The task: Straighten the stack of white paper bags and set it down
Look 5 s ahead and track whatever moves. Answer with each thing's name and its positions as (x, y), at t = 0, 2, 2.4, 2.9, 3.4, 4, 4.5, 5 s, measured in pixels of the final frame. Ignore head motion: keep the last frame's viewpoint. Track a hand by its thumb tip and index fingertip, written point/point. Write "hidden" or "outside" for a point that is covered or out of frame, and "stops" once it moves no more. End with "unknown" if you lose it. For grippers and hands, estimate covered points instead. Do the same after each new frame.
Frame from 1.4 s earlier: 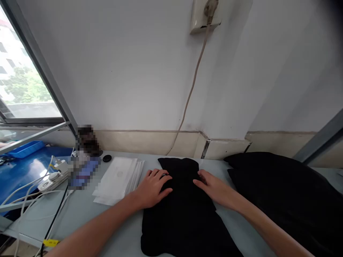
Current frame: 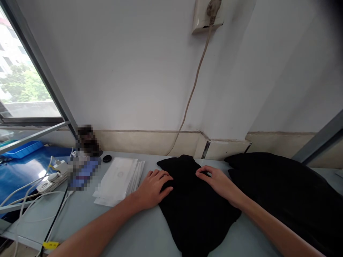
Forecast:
stack of white paper bags: (119, 181) (119, 181) (119, 181) (123, 182) (152, 185) (167, 183) (169, 185) (174, 163)
black fabric piece: (195, 205) hidden (274, 189) stops
left hand: (172, 188)/(174, 181) (172, 186)/(174, 182) (171, 185)/(172, 182) (126, 167)/(123, 163) (150, 168)/(148, 158) (151, 162)/(145, 157) (161, 165)/(154, 158) (160, 168)/(160, 160)

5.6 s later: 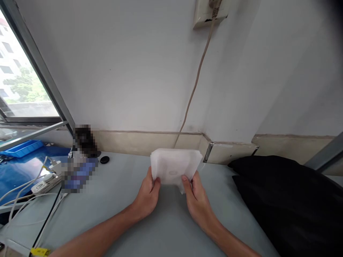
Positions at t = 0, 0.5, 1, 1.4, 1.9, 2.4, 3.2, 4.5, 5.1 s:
stack of white paper bags: (174, 166) (173, 166) (172, 170) (172, 169) (172, 170) (175, 189) (172, 167) (169, 167) (169, 167)
left hand: (159, 175)/(162, 166) (157, 178)/(160, 169) (158, 178)/(158, 166) (160, 179)/(161, 169) (157, 177)/(160, 171) (159, 186)/(161, 179) (157, 175)/(160, 167) (155, 172)/(156, 168) (154, 172)/(155, 167)
right hand: (183, 175)/(181, 171) (182, 177)/(181, 178) (183, 179)/(180, 174) (181, 178)/(180, 177) (179, 179)/(178, 172) (178, 185)/(179, 176) (183, 178)/(182, 179) (180, 177)/(181, 174) (179, 179)/(180, 163)

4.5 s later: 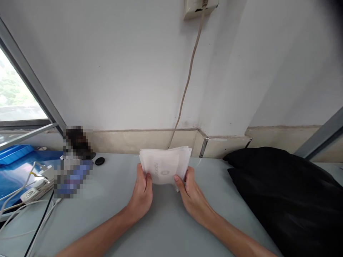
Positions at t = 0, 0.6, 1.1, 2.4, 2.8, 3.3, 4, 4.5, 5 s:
stack of white paper bags: (165, 165) (164, 164) (165, 165) (166, 172) (164, 175) (167, 169) (167, 166) stops
left hand: (150, 171)/(152, 167) (150, 171)/(151, 166) (150, 170)/(152, 171) (148, 166)/(151, 164) (146, 165)/(149, 163) (152, 173)/(150, 168) (151, 173)/(151, 173) (153, 171)/(156, 172) (148, 168)/(150, 174)
right hand: (176, 175)/(177, 171) (175, 177)/(175, 160) (179, 171)/(179, 176) (178, 171)/(176, 172) (180, 170)/(178, 175) (184, 174)/(180, 175) (179, 175)/(180, 172) (178, 176)/(179, 177) (174, 177)/(177, 176)

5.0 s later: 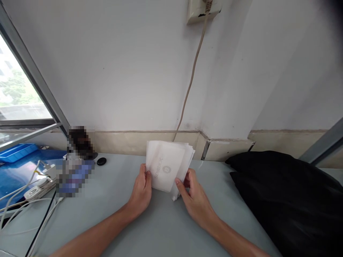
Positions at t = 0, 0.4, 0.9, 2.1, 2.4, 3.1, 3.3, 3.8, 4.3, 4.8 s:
stack of white paper bags: (167, 166) (166, 167) (166, 169) (167, 175) (166, 177) (166, 178) (166, 178) (166, 178) (167, 180) (167, 183)
left hand: (150, 169)/(152, 175) (150, 170)/(152, 175) (152, 171)/(154, 175) (152, 169)/(153, 178) (151, 170)/(153, 176) (150, 165)/(154, 175) (151, 166)/(156, 173) (151, 167)/(154, 161) (152, 169)/(153, 159) (152, 173)/(153, 162)
right hand: (176, 179)/(179, 178) (177, 178)/(177, 175) (176, 178)/(176, 176) (180, 174)/(181, 164) (180, 174)/(179, 164) (179, 175)/(176, 165) stops

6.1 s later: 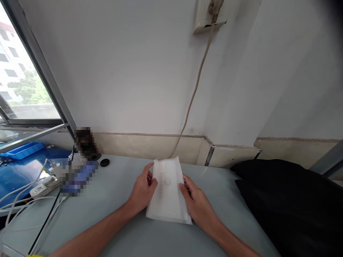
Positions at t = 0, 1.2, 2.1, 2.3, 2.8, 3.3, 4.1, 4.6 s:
stack of white paper bags: (168, 190) (161, 188) (122, 191) (118, 193) (116, 192) (116, 191) (108, 192) (110, 190)
left hand: (155, 179)/(154, 164) (151, 171)/(152, 169) (115, 177)/(119, 171) (109, 176)/(113, 169) (115, 176)/(113, 170) (116, 176)/(114, 170) (138, 170)/(137, 160) (135, 170)/(134, 168)

